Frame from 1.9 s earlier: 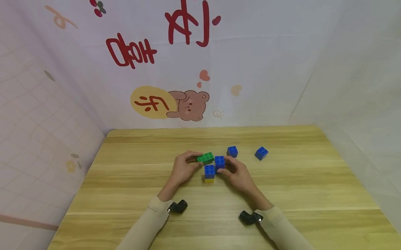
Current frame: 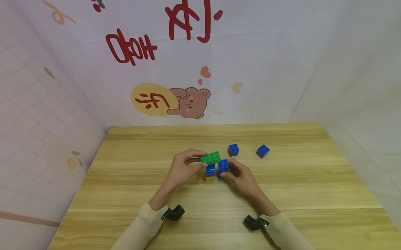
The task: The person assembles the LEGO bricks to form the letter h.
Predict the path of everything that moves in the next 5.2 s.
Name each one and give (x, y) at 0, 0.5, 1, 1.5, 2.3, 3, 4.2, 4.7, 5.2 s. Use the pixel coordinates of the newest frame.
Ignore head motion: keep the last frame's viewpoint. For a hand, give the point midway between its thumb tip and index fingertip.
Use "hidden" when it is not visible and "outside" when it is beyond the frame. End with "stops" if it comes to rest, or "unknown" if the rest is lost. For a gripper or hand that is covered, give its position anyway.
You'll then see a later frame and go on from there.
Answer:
green 2x4 LEGO brick: (211, 158) (214, 161) (216, 164) stops
left hand: (207, 160) (210, 164) (212, 166) stops

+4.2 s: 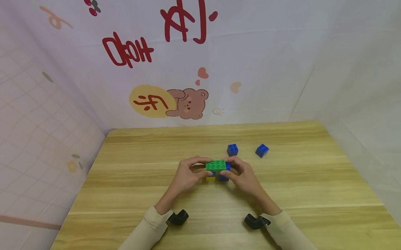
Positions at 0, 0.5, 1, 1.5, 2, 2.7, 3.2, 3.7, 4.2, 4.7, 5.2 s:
right hand: (222, 169) (222, 169) (221, 170) (221, 170) (219, 167) (218, 167) (218, 167) (218, 165) (220, 163) (226, 161) (237, 154)

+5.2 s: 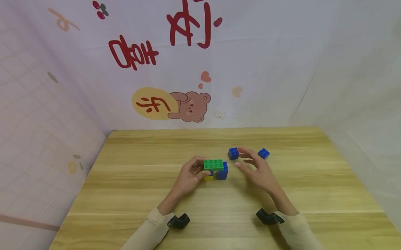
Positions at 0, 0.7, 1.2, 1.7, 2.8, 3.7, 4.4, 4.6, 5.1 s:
blue 2x2 LEGO brick: (234, 153) (234, 153) (234, 153) (234, 153) (233, 155) (233, 151) (229, 150) (227, 151) (223, 152)
right hand: (238, 156) (237, 154) (235, 152) (232, 152) (231, 155) (230, 152) (226, 150) (225, 150) (220, 152)

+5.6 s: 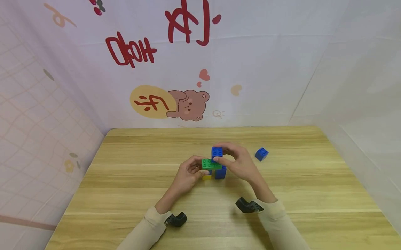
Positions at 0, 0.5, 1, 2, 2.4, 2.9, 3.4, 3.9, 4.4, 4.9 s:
blue 2x2 LEGO brick: (217, 153) (212, 156) (210, 157) (207, 158) stops
right hand: (213, 154) (209, 157) (207, 158) (204, 159) (204, 159) (204, 161) (204, 160) (221, 154) (237, 146) (251, 141)

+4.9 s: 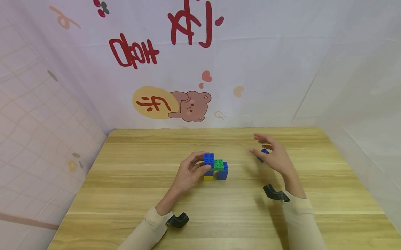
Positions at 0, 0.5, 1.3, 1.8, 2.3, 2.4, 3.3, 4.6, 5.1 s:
blue 2x2 LEGO brick: (264, 153) (264, 153) (264, 154) (263, 153) (261, 153) (261, 153) (254, 152) (242, 149) (238, 148)
right hand: (253, 142) (260, 145) (262, 154) (263, 153) (261, 153) (260, 153) (254, 153) (241, 150) (237, 149)

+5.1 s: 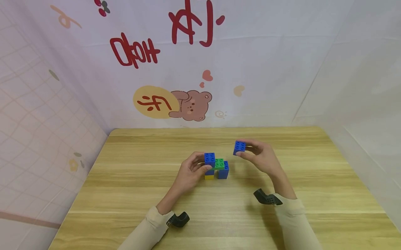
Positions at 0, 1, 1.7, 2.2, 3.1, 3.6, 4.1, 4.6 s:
blue 2x2 LEGO brick: (239, 147) (232, 149) (223, 150) (221, 149) (209, 150) stops
right hand: (238, 148) (230, 150) (221, 150) (219, 149) (207, 150) stops

